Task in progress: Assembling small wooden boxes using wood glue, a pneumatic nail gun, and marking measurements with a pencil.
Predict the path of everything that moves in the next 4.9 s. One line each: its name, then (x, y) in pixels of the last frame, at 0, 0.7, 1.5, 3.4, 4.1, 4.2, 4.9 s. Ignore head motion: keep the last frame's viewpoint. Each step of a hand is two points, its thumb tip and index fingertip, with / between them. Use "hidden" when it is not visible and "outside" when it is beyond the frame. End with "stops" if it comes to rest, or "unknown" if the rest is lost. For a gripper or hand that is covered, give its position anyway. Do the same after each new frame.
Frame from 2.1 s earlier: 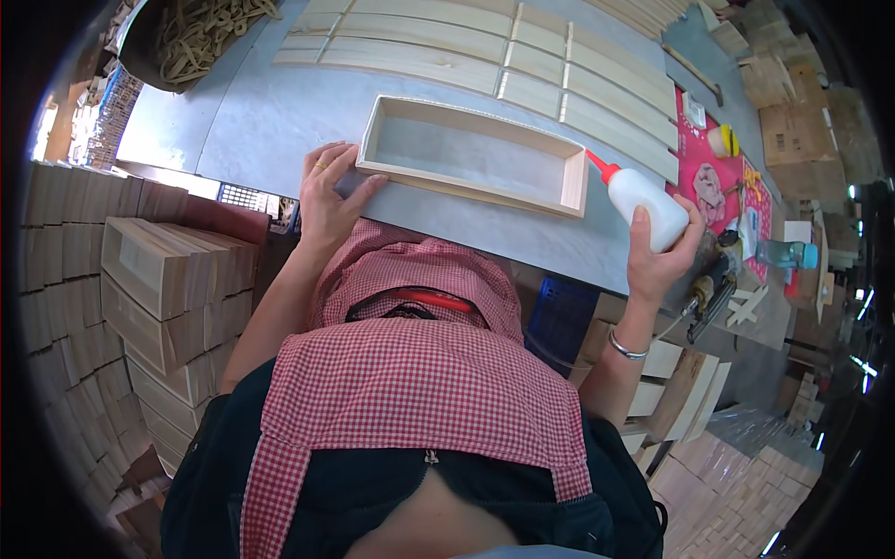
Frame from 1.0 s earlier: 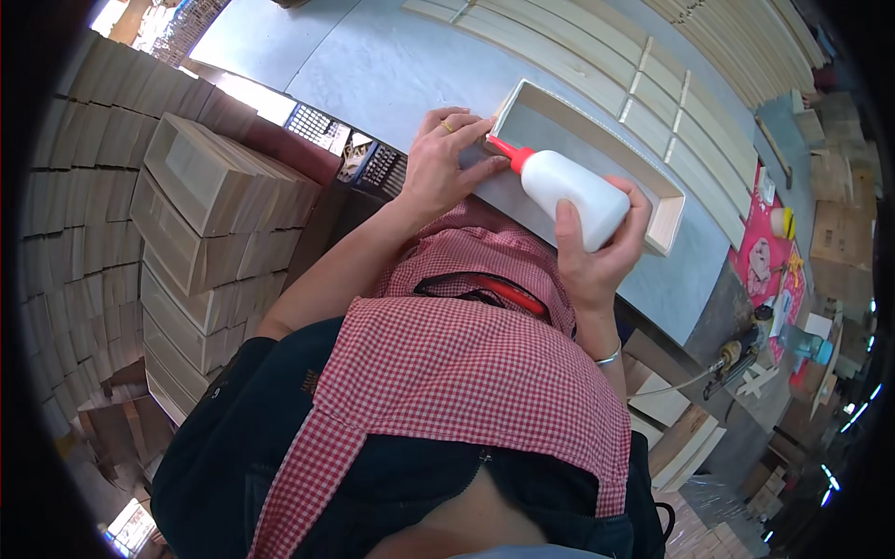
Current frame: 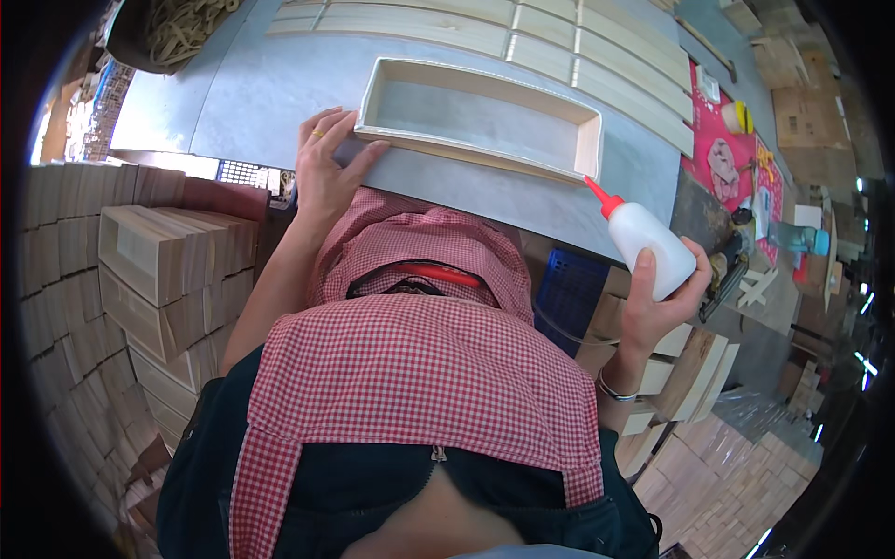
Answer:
white glue bottle with red nozzle: (647, 247) (731, 148) (714, 136) stops
rectangular wooden box frame: (481, 122) (486, 126) (486, 126) (443, 153) (478, 162) (478, 162) (555, 183)
thin rectangular wooden panel: hidden hidden (640, 378) (452, 110) (493, 118) (494, 119) (503, 120)
left hand: (380, 146)/(365, 112) (352, 156)/(342, 124) (335, 137)/(311, 114) (366, 144)/(358, 130) (349, 144)/(341, 135) (348, 145)/(339, 138) (533, 178)/(547, 134)
right hand: (646, 253)/(681, 240) (716, 151)/(732, 164) (638, 357)/(628, 384) (535, 161)/(512, 83) (595, 198)/(598, 195) (594, 196)/(597, 192) (583, 172)/(580, 179)

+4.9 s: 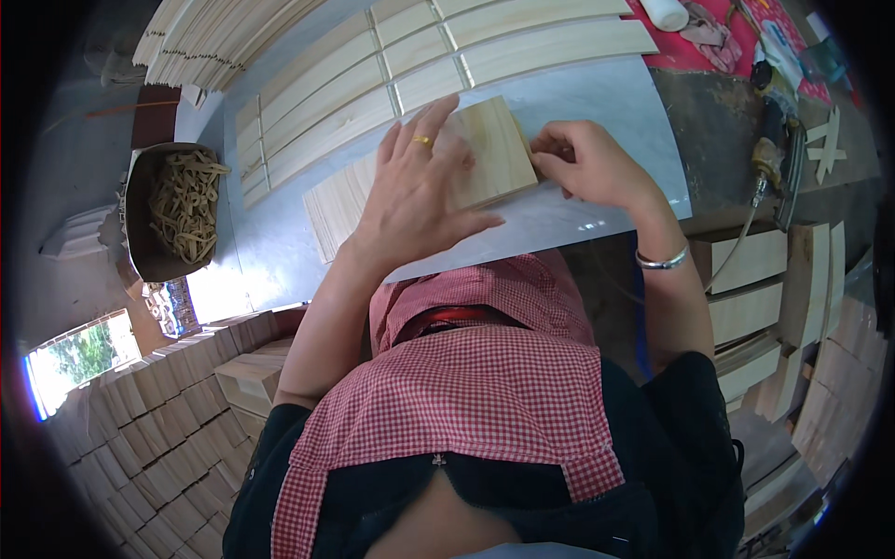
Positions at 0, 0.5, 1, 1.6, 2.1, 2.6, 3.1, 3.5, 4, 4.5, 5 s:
rectangular wooden box frame: (515, 193) (525, 161) hidden hidden hidden hidden hidden hidden hidden hidden hidden
yellow pneumatic nail gun: (776, 129) (776, 129) (776, 129) (776, 129) (776, 129) (776, 129) (767, 109) (765, 134) (639, 205) (635, 200) (611, 153)
left hand: (484, 207)/(461, 164) (485, 202)/(463, 167) (490, 206)/(465, 173) (501, 202)/(474, 165) (508, 195)/(477, 162) (506, 192)/(472, 167) (511, 188)/(475, 163) (513, 184)/(481, 151) (525, 172)/(500, 127) (525, 171)/(503, 131) (525, 175)/(505, 137)
right hand: (538, 162)/(543, 169) (546, 153)/(544, 151) (511, 129)/(510, 118) (514, 128)/(507, 107) (553, 192)/(548, 185) (594, 177)/(591, 159) (759, 128)/(774, 129) (754, 174)/(759, 174) (615, 245)/(635, 232) (611, 248)/(628, 240) (592, 203)/(611, 200)

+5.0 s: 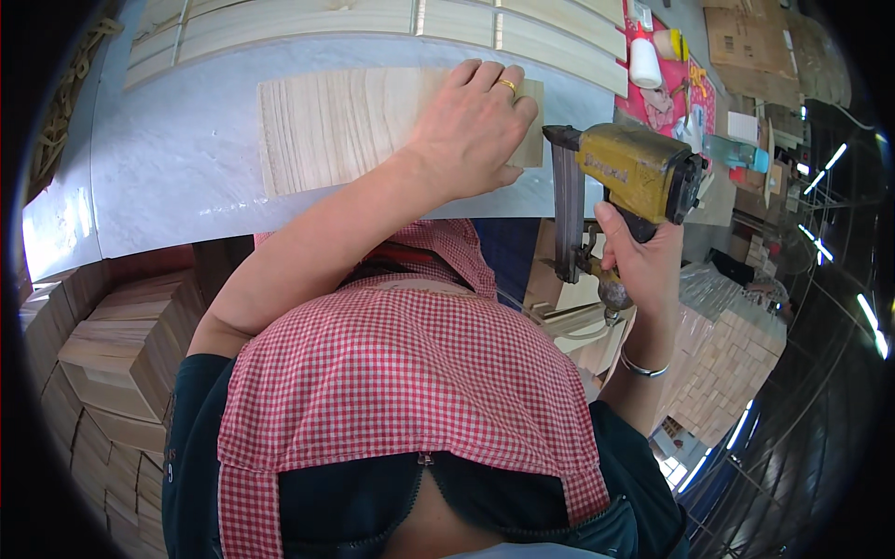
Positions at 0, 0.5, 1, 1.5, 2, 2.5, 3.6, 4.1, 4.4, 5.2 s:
rectangular wooden box frame: hidden hidden hidden hidden hidden hidden (359, 150) (343, 135) stops
thin rectangular wooden panel: (400, 126) (399, 128) (401, 128) (402, 124) (445, 112) (452, 115) (390, 129) (301, 117) stops
yellow pneumatic nail gun: (626, 182) (626, 168) (627, 113) (643, 127) (619, 211) (609, 204) hidden (449, 167) (443, 156) (453, 49)
left hand: (511, 148)/(512, 110) (513, 152)/(515, 107) (510, 160)/(510, 107) (397, 175)/(413, 76) (386, 143)/(413, 55) (392, 144)/(423, 55) (374, 161)/(389, 59) (339, 165)/(305, 65) (292, 174)/(241, 93) (280, 172)/(239, 116)
right hand: (602, 208)/(607, 208) (606, 200)/(611, 198) (609, 149)/(613, 153) (618, 160)/(626, 161) (599, 228)/(606, 221) (585, 222)/(590, 220) unknown

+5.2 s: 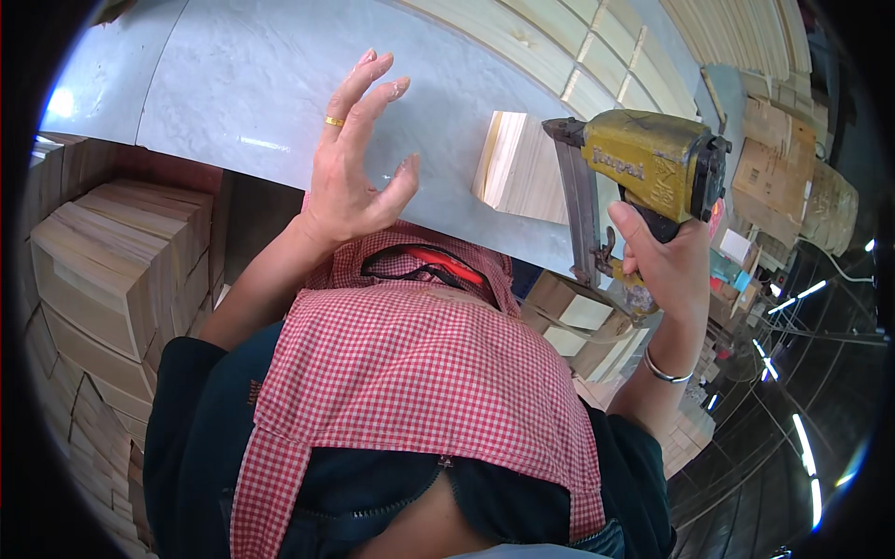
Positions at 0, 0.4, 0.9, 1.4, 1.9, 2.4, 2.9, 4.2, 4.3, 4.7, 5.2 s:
rectangular wooden box frame: (487, 159) (484, 133) (472, 140) (470, 140) (587, 213) (425, 51) (96, 226) hidden hidden hidden hidden
thin rectangular wooden panel: (550, 170) (600, 188) (593, 185) (586, 180) (627, 185) (445, 70) (94, 335) hidden hidden hidden hidden
yellow pneumatic nail gun: (642, 175) (683, 213) (677, 213) (673, 210) (695, 248) (650, 242) hidden (656, 248) stops
grooved foldable wooden strip: (576, 87) (576, 87) (576, 87) (576, 87) (576, 87) (576, 87) (557, 70) (556, 83) (548, 101) (555, 119) (523, 83)
left hand: (405, 158)/(412, 88) (548, 220)/(570, 176) (553, 207)/(576, 168) (552, 212)/(573, 172) (556, 201)/(577, 139) (394, 102)/(359, 62) (144, 306)/(96, 265) (103, 308)/(73, 316) (168, 182)/(112, 152) outside (233, 7)/outside
right hand: (617, 209)/(628, 201) (659, 235)/(666, 233) (653, 235)/(655, 230) (644, 237)/(645, 239) (671, 259)/(680, 253) (640, 255)/(660, 250) (650, 150)/(656, 143) (622, 179)/(631, 155) (619, 186)/(629, 163) (629, 191)/(639, 183) (642, 191)/(651, 190)

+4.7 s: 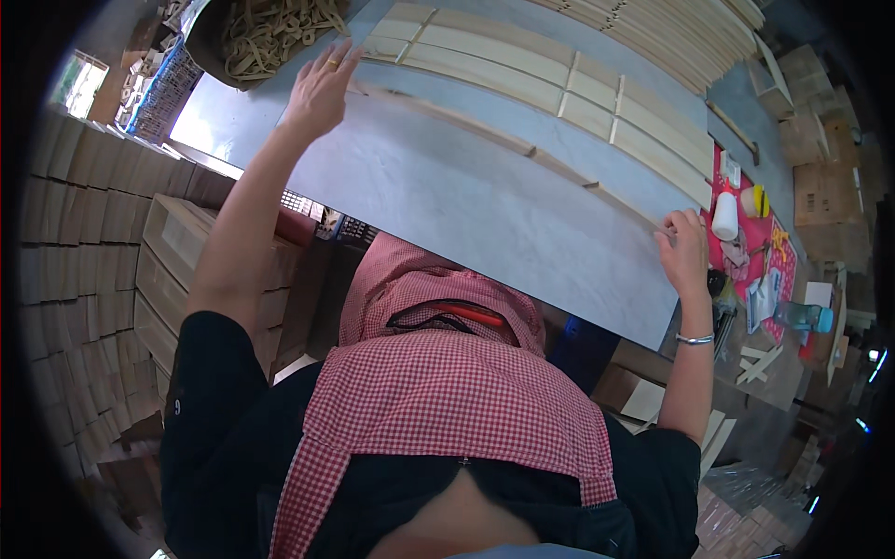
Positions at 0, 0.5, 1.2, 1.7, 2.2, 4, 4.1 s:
grooved foldable wooden strip: (517, 145) (517, 142) (555, 100) (552, 109) (498, 183) (433, 167) (447, 167)
left hand: (333, 78)/(356, 50) (324, 102)/(332, 98) (372, 107)/(368, 109) (382, 121)/(397, 96) (421, 151)/(423, 130) (433, 211)/(433, 147) (434, 212)/(435, 149)
right hand: (662, 239)/(668, 226) (674, 234)/(681, 228) (676, 203)/(685, 197) (600, 204)/(598, 188) (514, 234)/(518, 220) (426, 206)/(405, 182) (418, 182)/(401, 160)

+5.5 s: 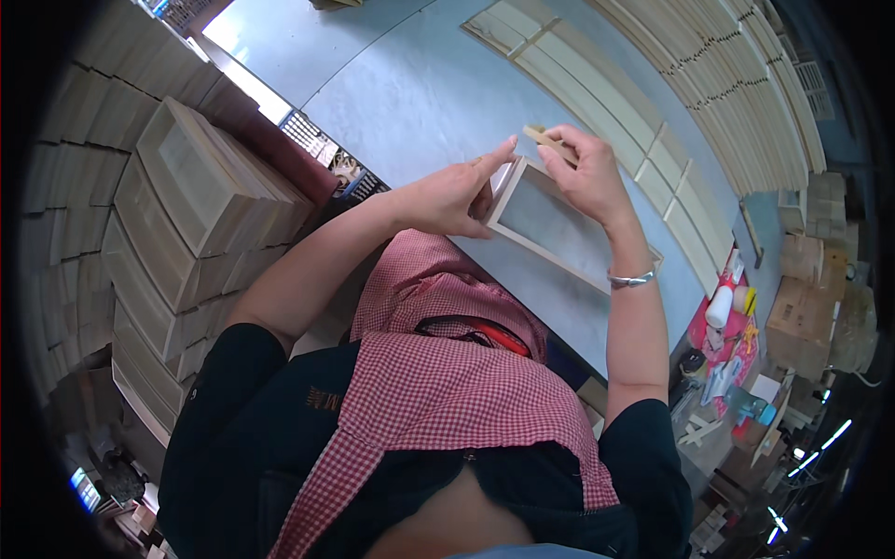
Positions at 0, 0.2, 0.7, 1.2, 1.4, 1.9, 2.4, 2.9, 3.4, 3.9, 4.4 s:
white glue bottle with red nozzle: (720, 305) (720, 305) (720, 305) (720, 305) (720, 305) (720, 305) (720, 305) (720, 305) (720, 305) (718, 291) (711, 277)
tan rubber band: (541, 137) (534, 146) (534, 165) (556, 221) (592, 222) (466, 185) (481, 190) hidden hidden hidden hidden
left hand: (473, 232)/(510, 142) (475, 230)/(507, 133) (482, 224)/(515, 152) (473, 228)/(506, 152) (465, 228)/(499, 151) (466, 226)/(504, 152) (460, 210)/(504, 152) (484, 227)/(476, 219) (469, 221)/(464, 216) (428, 205)/(424, 220) (419, 201)/(415, 225)
right hand: (553, 151)/(554, 151) (536, 166)/(539, 166) (521, 215)/(532, 217) (589, 314)/(591, 302) (646, 326)/(661, 300) (661, 285)/(678, 264) (530, 219)/(566, 178) (534, 216)/(566, 177) (612, 227)/(652, 204) (714, 290)/(719, 305) (715, 293)/(729, 288)

